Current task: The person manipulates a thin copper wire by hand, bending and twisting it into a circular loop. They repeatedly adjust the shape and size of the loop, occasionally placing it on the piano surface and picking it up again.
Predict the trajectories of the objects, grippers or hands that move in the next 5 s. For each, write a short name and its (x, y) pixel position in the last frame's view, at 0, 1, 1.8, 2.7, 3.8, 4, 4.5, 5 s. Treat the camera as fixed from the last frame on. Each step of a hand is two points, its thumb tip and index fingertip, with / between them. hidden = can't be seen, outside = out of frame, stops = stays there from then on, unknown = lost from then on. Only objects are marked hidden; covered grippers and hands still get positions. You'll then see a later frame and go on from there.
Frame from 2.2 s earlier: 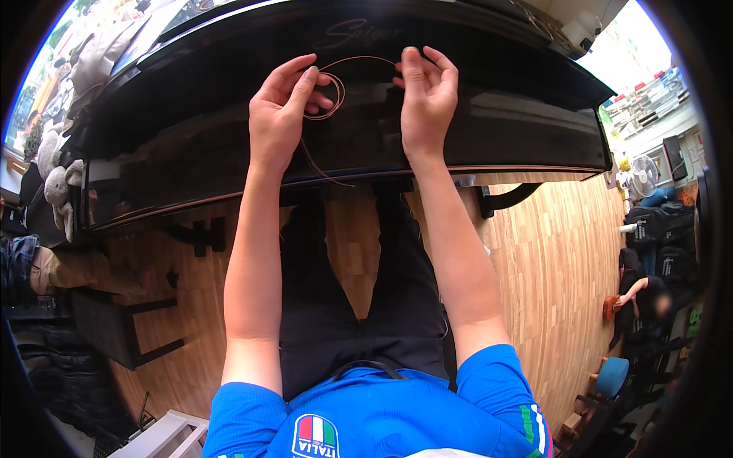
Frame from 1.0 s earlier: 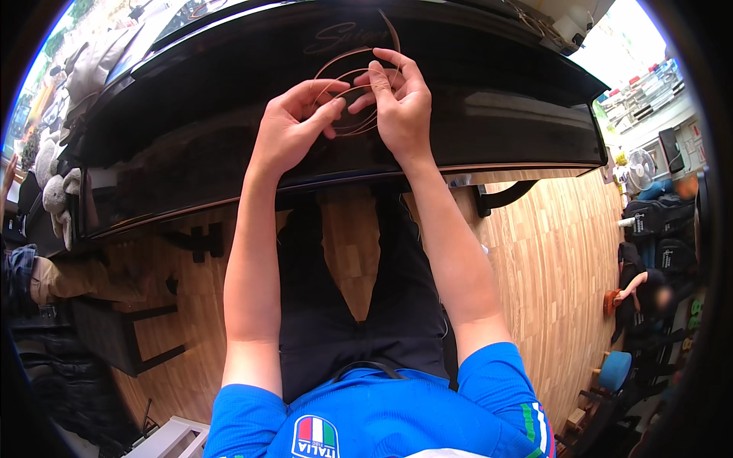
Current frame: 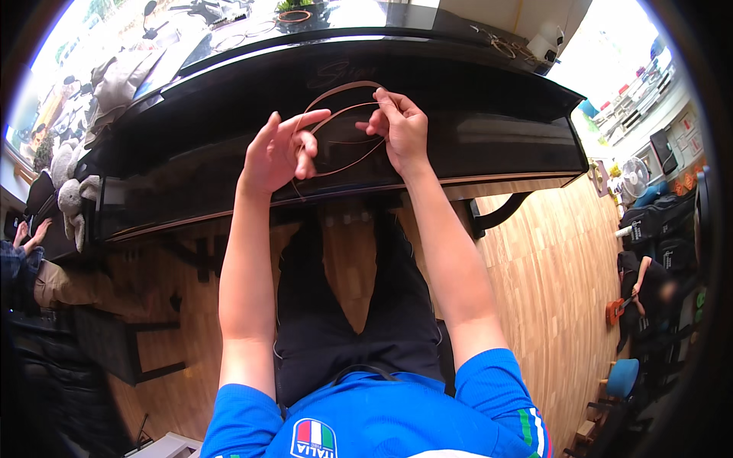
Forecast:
long copper wire string: (344, 126) (359, 181) (246, 267) (70, 150) (136, 104) (147, 98) (158, 98) (165, 111)
left hand: (289, 123)/(321, 111) (224, 221)/(238, 225) (261, 224)/(272, 226) (58, 275)/(55, 259) (128, 154)/(131, 150) (144, 133)/(148, 130) (172, 123)/(171, 119) (167, 91)/(147, 86)
right hand: (382, 93)/(374, 97) (496, 111)/(441, 110) (328, 245)/(318, 232) outside (238, 10)/(242, 8) (239, 14)/(245, 12) (292, 57)/(285, 43) (358, 117)/(357, 108)

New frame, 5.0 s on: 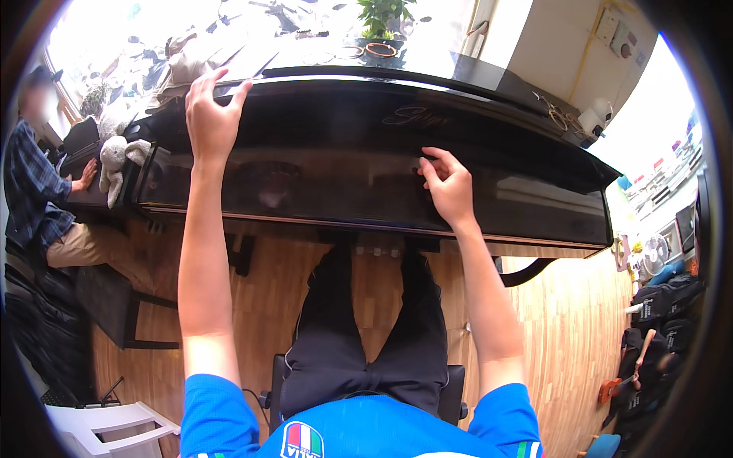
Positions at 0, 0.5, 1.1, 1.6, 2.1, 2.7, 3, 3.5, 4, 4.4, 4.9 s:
coiled copper wire string: (320, 57) (316, 58) (393, 142) (405, 157) stops
left hand: (251, 85)/(230, 73) (310, 71)/(307, 61) (382, 134)/(382, 133) (389, 150)/(391, 149) (392, 159)/(394, 146) (395, 169)/(398, 153) (392, 166)/(397, 149) (391, 158)/(394, 146) stops

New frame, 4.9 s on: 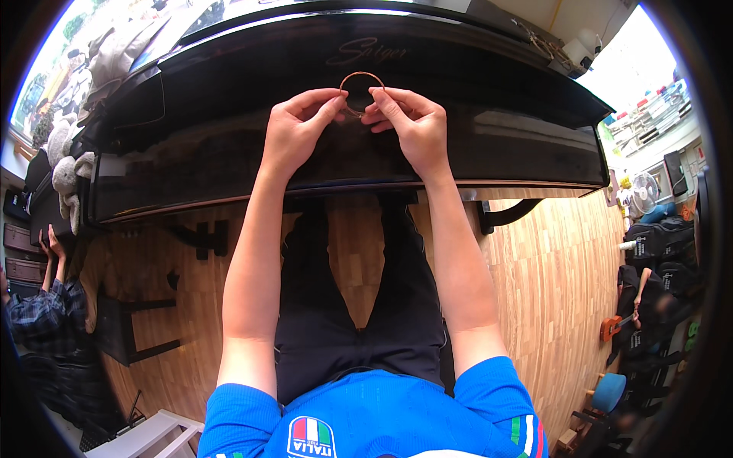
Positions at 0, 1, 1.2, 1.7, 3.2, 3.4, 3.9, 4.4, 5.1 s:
left hand: (340, 101)/(344, 93) (345, 105)/(347, 90) (350, 108)/(353, 92) (338, 98)/(342, 86) (350, 107)/(352, 97) (351, 108)/(353, 99) (346, 101)/(352, 87) (344, 100)/(351, 88) (351, 114)/(352, 96)
right hand: (379, 95)/(371, 91) (375, 102)/(368, 93) (377, 108)/(370, 99) (394, 88)/(375, 84) (369, 111)/(364, 93) (373, 107)/(365, 98) (374, 102)/(380, 77) (377, 100)/(383, 79) (386, 92)/(386, 79)

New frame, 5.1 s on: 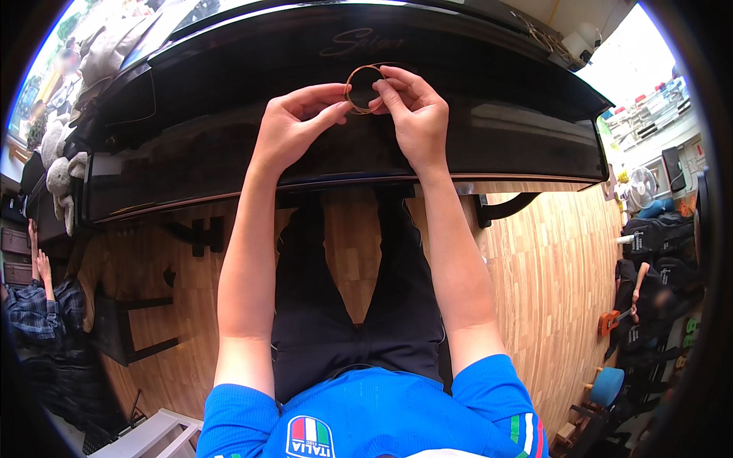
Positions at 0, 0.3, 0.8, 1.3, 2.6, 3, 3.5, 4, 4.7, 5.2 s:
coiled copper wire string: (366, 89) (366, 90) (369, 93) (371, 95) (365, 98) (367, 105) (372, 103) (364, 96) (371, 101) (374, 104)
right hand: (381, 83)/(381, 70) (376, 89)/(373, 78) (357, 109)/(357, 105) (357, 112)/(357, 106) (357, 121)/(356, 110) (353, 117)/(353, 111) (362, 106)/(357, 98) (365, 100)/(361, 92) (361, 104)/(357, 95) (362, 111)/(359, 105)

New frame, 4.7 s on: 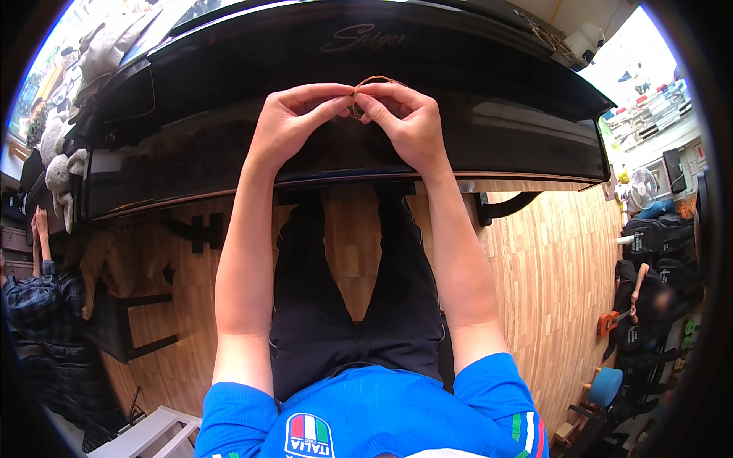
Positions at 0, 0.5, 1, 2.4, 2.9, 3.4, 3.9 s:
right hand: (362, 100)/(358, 91) (363, 107)/(359, 101) (362, 115)/(360, 107) (364, 112)/(360, 107) (357, 116)/(357, 109) stops

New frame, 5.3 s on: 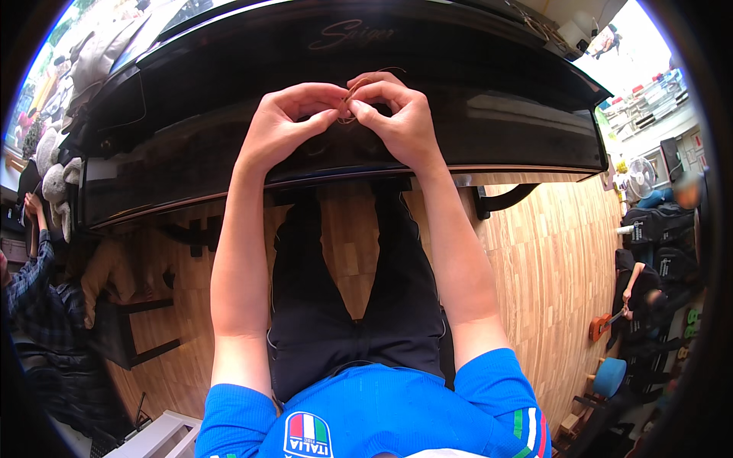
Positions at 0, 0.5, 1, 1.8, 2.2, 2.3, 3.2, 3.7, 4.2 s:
coiled copper wire string: (356, 101) (353, 103) (356, 101) (347, 101) (340, 104) (339, 104) (341, 108) (338, 107) (345, 115)
left hand: (338, 112)/(343, 92) (339, 113)/(341, 102) (341, 105)/(346, 88) (336, 102)/(340, 84) (330, 94)/(323, 77) (330, 91)/(319, 71) (338, 92)/(342, 88) (341, 98)/(340, 93) (329, 90)/(331, 88)
right hand: (358, 108)/(352, 105) (352, 112)/(350, 105) (353, 101)/(351, 99) (367, 84)/(369, 79) (355, 94)/(362, 77) (353, 96)/(362, 73) (357, 96)/(360, 91) (353, 102)/(350, 91) (352, 102)/(345, 87)

